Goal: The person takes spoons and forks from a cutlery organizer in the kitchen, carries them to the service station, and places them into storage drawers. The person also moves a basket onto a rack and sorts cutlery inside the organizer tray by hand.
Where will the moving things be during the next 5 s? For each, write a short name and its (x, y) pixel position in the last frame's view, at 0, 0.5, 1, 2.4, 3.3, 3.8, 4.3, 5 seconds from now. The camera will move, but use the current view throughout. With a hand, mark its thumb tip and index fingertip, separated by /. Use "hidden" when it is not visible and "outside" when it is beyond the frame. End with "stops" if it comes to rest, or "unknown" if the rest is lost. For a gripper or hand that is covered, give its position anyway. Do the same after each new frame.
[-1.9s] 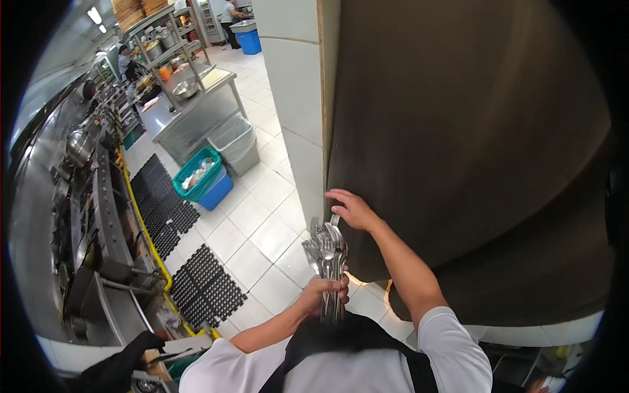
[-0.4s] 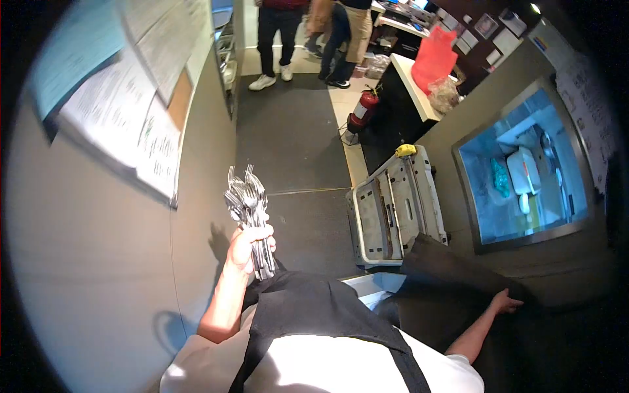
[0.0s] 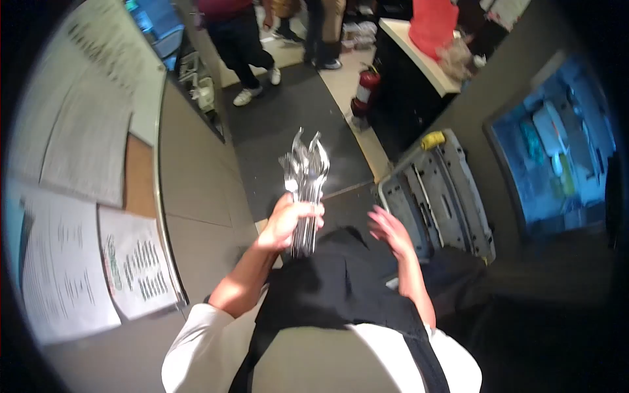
bundle of metal forks and spoons: (306, 189) (354, 80) (347, 31) (292, 22) (211, 77) hidden hidden hidden
left hand: (319, 208)/(321, 197) (357, 100)/(357, 91) (353, 38)/(353, 40) (265, 15)/(266, 20) (284, 147)/(283, 157) (336, 150)/(338, 150) (318, 138)/(320, 140) (328, 144)/(324, 152)
right hand: (379, 216)/(376, 209) (350, 83)/(335, 80) (341, 32)/(334, 34) (307, 19)/(295, 32) (199, 81)/(200, 81) (163, 83)/(161, 82) (160, 74)/(156, 73) (161, 84)/(160, 84)

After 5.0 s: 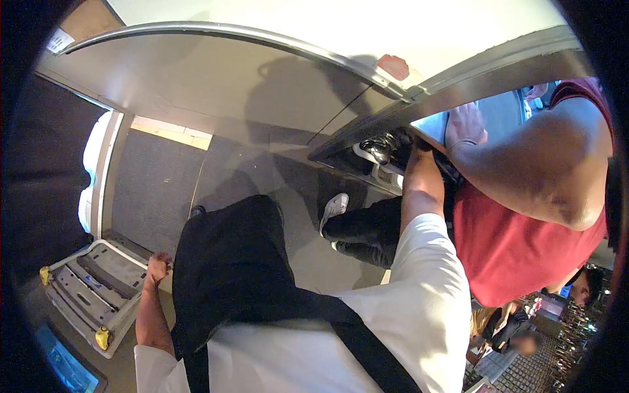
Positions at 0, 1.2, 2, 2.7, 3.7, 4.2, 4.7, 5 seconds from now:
left hand: (169, 267)/(169, 257) (102, 252)/(104, 254) unknown
right hand: (430, 108)/(434, 108) (152, 172)/(157, 158) unknown

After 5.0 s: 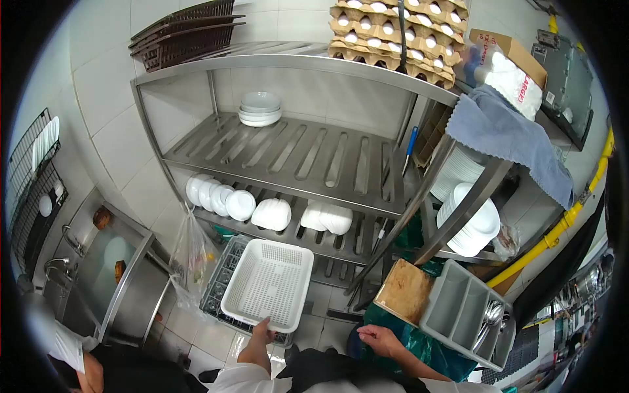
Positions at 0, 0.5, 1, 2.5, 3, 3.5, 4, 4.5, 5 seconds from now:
white perforated plastic basket: (267, 284) (252, 294) (152, 152) (258, 39) hidden hidden hidden hidden hidden
left hand: (268, 317)/(270, 320) (233, 345)/(232, 336) (118, 272)/(117, 246) (228, 15)/(190, 3) unknown
right hand: (362, 336)/(360, 331) (340, 325)/(337, 319) (341, 312)/(336, 304) (355, 328)/(355, 319) unknown

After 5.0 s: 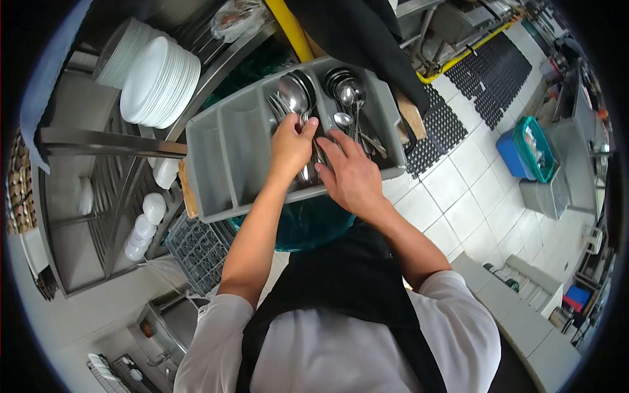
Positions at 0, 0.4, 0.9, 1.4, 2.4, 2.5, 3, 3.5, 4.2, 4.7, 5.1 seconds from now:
bunch of large metal spoons: (300, 116) (276, 128) (233, 165) (218, 164) (226, 164) (226, 164) (223, 166) (190, 184) (194, 182) stops
large metal fork: hidden hidden hidden hidden hidden hidden (261, 164) (220, 178) (214, 178) stops
large metal fork: hidden hidden hidden hidden hidden hidden hidden hidden (252, 138) (215, 174) (215, 174)
large metal fork: hidden hidden hidden hidden hidden hidden hidden hidden hidden (293, 130) (249, 137)
large metal spoon: hidden hidden hidden (299, 121) (291, 133) (274, 134) hidden hidden hidden hidden hidden
left hand: (316, 123)/(306, 127) (282, 123)/(288, 121) (232, 164)/(242, 157) (217, 165)/(226, 154) (225, 164)/(235, 154) (224, 165)/(234, 152) (218, 164)/(228, 159) (189, 184)/(194, 187) (191, 179)/(195, 182) stops
right hand: (323, 167)/(324, 141) (304, 171)/(312, 158) (266, 197)/(274, 194) (298, 134)/(309, 131) (291, 139)/(301, 136) (273, 142)/(283, 139) (294, 153)/(304, 148) (255, 155)/(266, 144) (272, 130)/(282, 131) (300, 136)/(309, 133) (260, 133)/(274, 131)

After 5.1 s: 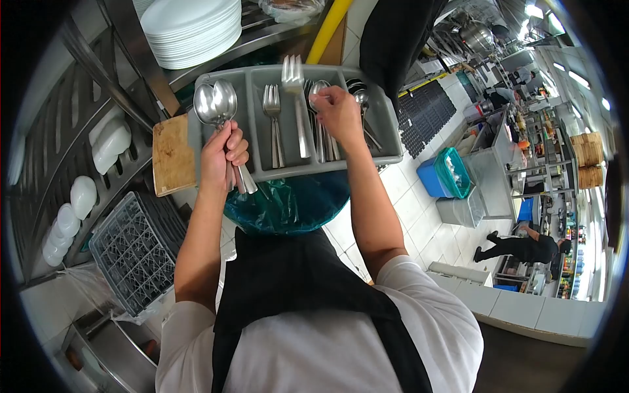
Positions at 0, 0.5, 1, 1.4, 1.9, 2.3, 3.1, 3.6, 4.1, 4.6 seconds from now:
large metal fork: (297, 103) (273, 123) (273, 123) (273, 123) (273, 123) (273, 123) hidden hidden hidden hidden
large metal fork: hidden hidden hidden (322, 114) (325, 107) (307, 123) (289, 110) (286, 107) (274, 124) hidden
large metal spoon: hidden hidden hidden hidden hidden hidden hidden hidden (321, 116) (294, 103)
left hand: (225, 124)/(234, 126) (241, 123)/(247, 123) (232, 122)/(241, 122) (230, 122)/(249, 119) (227, 121)/(243, 119) (229, 123)/(242, 120) (237, 122)/(245, 122) (228, 121)/(234, 124) (233, 120)/(240, 124) (237, 120)/(245, 124)
right hand: (314, 102)/(322, 105) (324, 106)/(327, 110) (306, 114)/(312, 113) (328, 125)/(331, 125) (325, 115)/(325, 116) (315, 130)/(316, 124) (282, 125)/(284, 118) (278, 120)/(280, 112) (322, 121)/(329, 121) (297, 111)/(294, 112)

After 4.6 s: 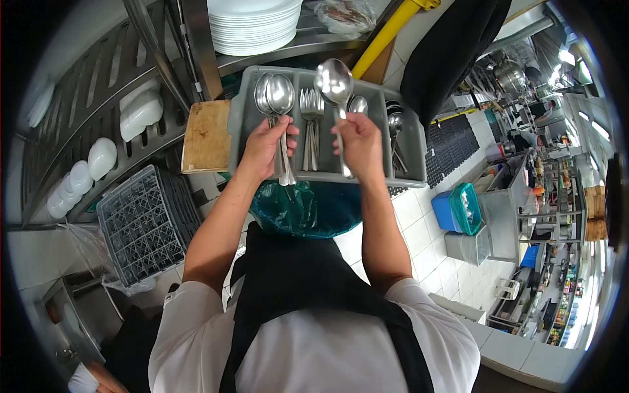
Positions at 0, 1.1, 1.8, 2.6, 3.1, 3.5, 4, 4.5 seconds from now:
large metal fork: hidden hidden hidden (355, 131) (359, 113) (318, 125) stops
large metal spoon: hidden (366, 118) (280, 126) hidden hidden hidden hidden hidden
few metal spoons: hidden hidden hidden hidden hidden (355, 129) (362, 127) (367, 119)
right hand: (341, 121)/(337, 121) (364, 125)/(362, 125) (293, 132)/(294, 128) (357, 131)/(361, 132) (355, 120)/(358, 122) (357, 139)/(361, 139) (360, 133)/(359, 136) (366, 130)/(364, 123)

